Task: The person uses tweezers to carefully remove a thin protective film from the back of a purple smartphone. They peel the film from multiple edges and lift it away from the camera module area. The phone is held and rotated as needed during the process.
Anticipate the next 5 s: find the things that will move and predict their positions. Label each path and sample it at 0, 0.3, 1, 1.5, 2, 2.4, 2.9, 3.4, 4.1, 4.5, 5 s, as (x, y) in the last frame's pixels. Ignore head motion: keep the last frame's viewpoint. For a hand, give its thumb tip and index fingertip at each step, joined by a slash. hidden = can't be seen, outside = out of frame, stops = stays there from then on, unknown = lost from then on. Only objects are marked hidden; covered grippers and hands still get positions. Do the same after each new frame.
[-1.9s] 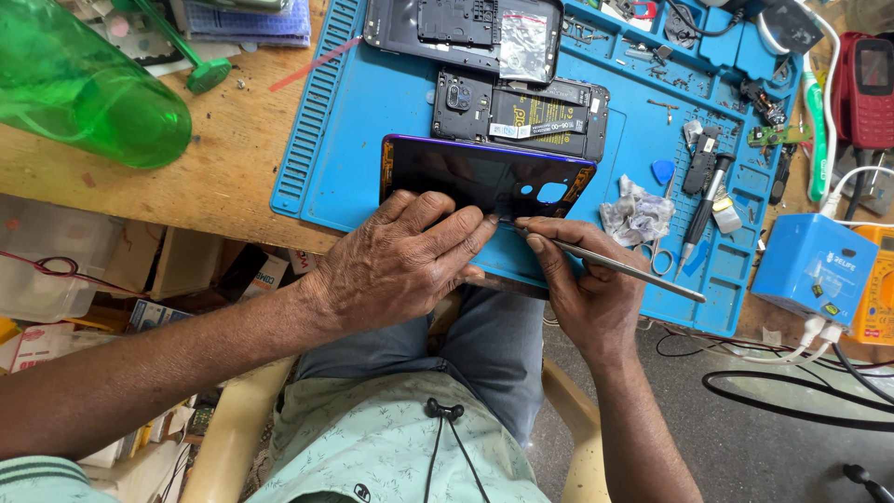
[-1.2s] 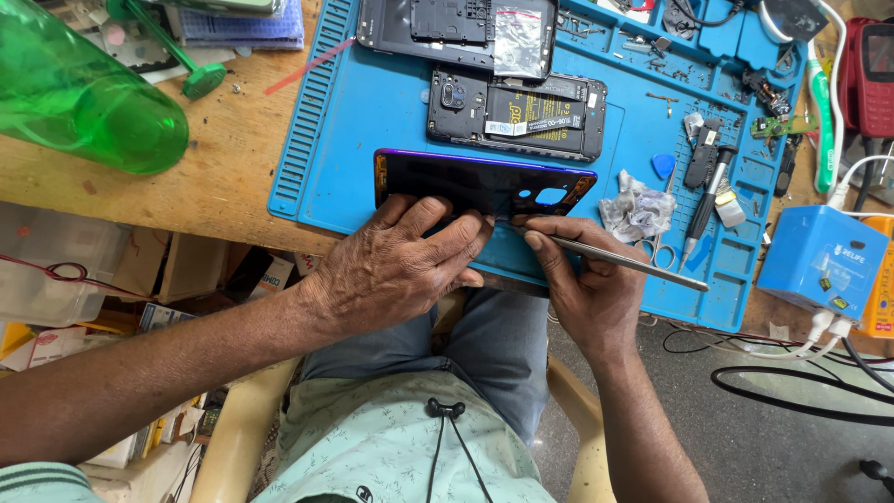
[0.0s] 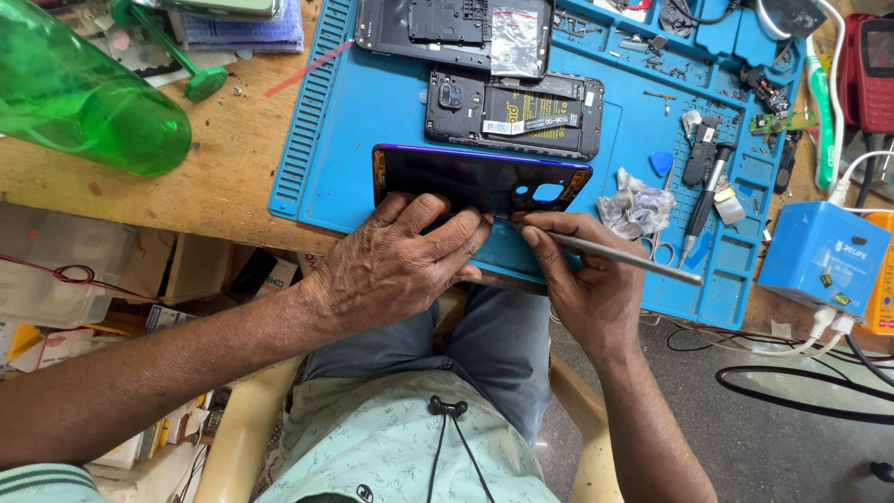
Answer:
metal tweezers: (605, 251) (606, 257) (617, 250) (610, 251) (609, 248) (613, 244) (609, 258) (615, 264) (618, 256) (618, 258) (623, 245)

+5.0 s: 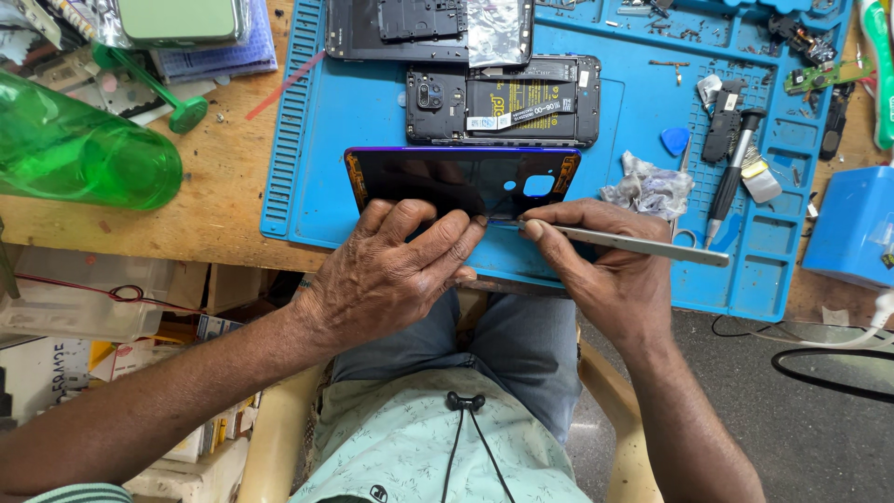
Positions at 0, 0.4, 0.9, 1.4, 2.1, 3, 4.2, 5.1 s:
purple phone back cover: (461, 183) (460, 182) (462, 183) (461, 181) (454, 173) (310, 158) (302, 203) (378, 191)
metal tweezers: (617, 242) (614, 248) (615, 256) (610, 256) (598, 186) (735, 192) (671, 125) (674, 148)
left hand: (456, 274)/(474, 220) (464, 277)/(474, 220) (461, 275)/(474, 219) (465, 276)/(473, 219) (454, 270)/(459, 227) (256, 206)/(205, 144) (254, 253)/(207, 200) (322, 226)/(286, 173)
right hand: (532, 229)/(531, 217) (527, 232)/(526, 220) (531, 239)/(528, 223) (530, 240)/(527, 225) (543, 186)/(570, 174) (681, 174)/(720, 187) (645, 142)/(654, 95) (623, 72)/(636, 66)

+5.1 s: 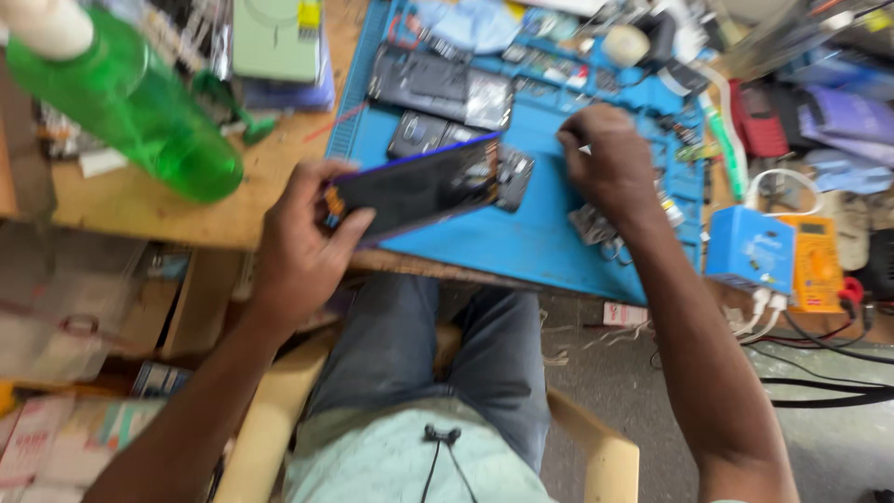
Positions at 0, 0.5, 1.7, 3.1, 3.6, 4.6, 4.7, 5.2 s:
purple phone back cover: (412, 190) (432, 187) (465, 240) (466, 248) (471, 247) stops
left hand: (366, 216)/(349, 173) (388, 201)/(376, 164) (417, 221)/(378, 129) (410, 238)/(411, 224) (407, 242)/(415, 225) (419, 242)/(411, 215) (419, 242)/(411, 213) (405, 242)/(402, 223)
right hand: (559, 135)/(567, 132) (521, 234)/(525, 221) (497, 245)/(486, 247) (501, 228)/(497, 223) (502, 224)/(503, 217) (541, 275)/(549, 255) (542, 274)/(548, 258) (543, 277)/(548, 265)

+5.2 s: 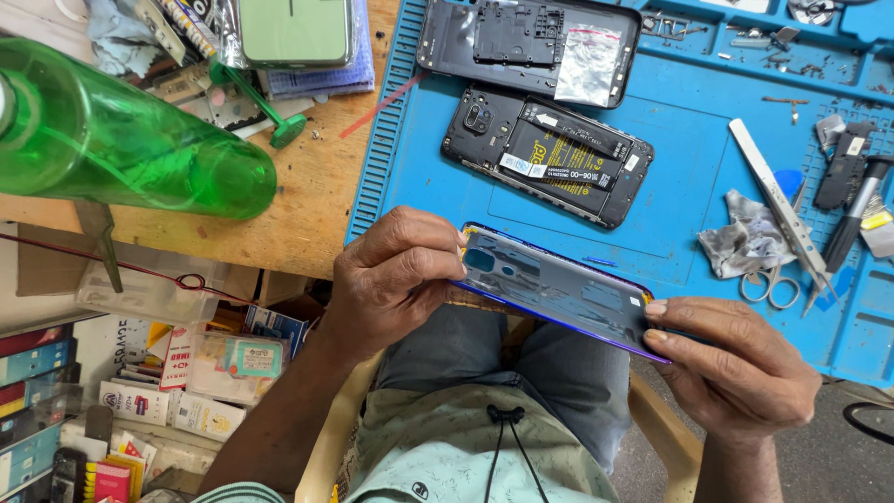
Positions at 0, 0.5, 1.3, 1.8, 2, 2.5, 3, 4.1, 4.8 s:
metal tweezers: (781, 204) (781, 204) (781, 204) (781, 204) (781, 204) (781, 204) (781, 204) (861, 178) (635, 247)
tiny thin blue strip: (599, 261) (599, 261) (599, 261) (591, 261) (588, 260) (582, 258) (578, 259) (578, 259) hidden
right hand: (649, 337)/(661, 326) (650, 333)/(662, 324) (704, 273)/(716, 259) (609, 267)/(609, 259) (606, 262)/(603, 250) (598, 269)/(606, 250) (704, 221)/(718, 192) outside/(877, 166) (578, 258)/(580, 259)

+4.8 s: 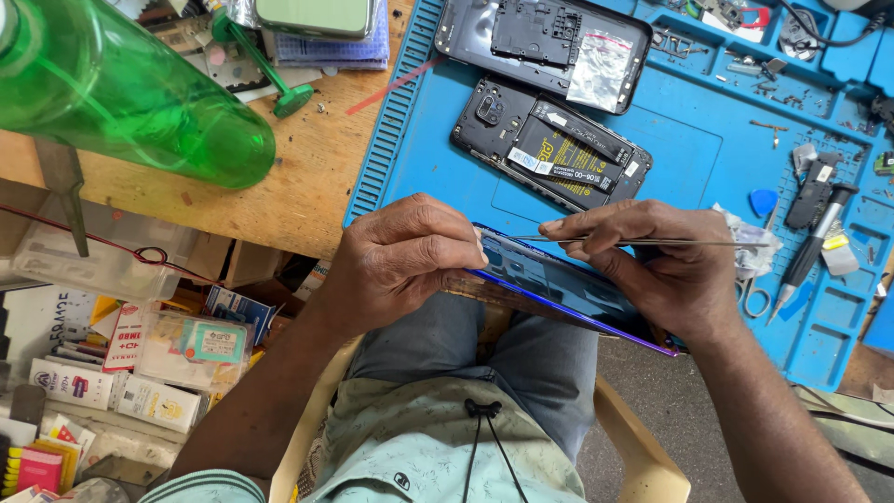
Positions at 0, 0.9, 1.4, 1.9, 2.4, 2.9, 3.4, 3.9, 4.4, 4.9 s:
metal tweezers: (643, 242) (622, 184) (620, 180) (625, 189) (599, 271) (615, 191) (620, 188) (620, 215) (617, 175) (625, 169)
right hand: (587, 250)/(592, 250) (575, 208)/(584, 199) (572, 203)/(582, 194) (571, 207)/(585, 201) (547, 264)/(551, 257) (552, 217)/(568, 208) (569, 205)/(581, 203) (562, 227)/(577, 221) (563, 206)/(574, 200) (575, 193)/(587, 187)

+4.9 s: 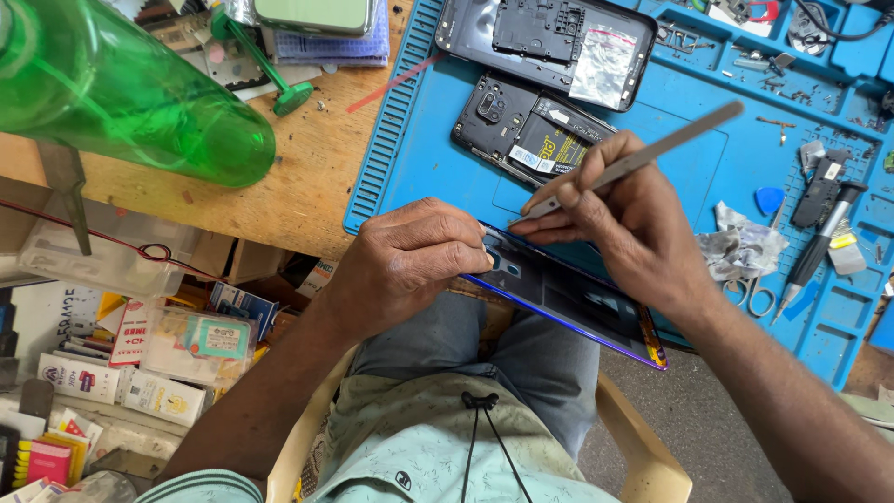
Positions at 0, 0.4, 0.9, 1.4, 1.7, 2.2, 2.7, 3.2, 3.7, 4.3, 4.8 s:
metal tweezers: (626, 165) (631, 193) (619, 177) (626, 174) (626, 181) (617, 237) (618, 180) (620, 196) (631, 177) (622, 203) (612, 170)
right hand: (576, 188)/(588, 182) (569, 210)/(587, 206) (557, 205)/(574, 199) (573, 198)/(587, 190) (571, 204)/(586, 198) (553, 241)/(568, 232) (555, 206)/(571, 204) (555, 213)/(571, 207) (576, 200)/(597, 195) (560, 214)/(579, 208) (552, 198)/(569, 192)

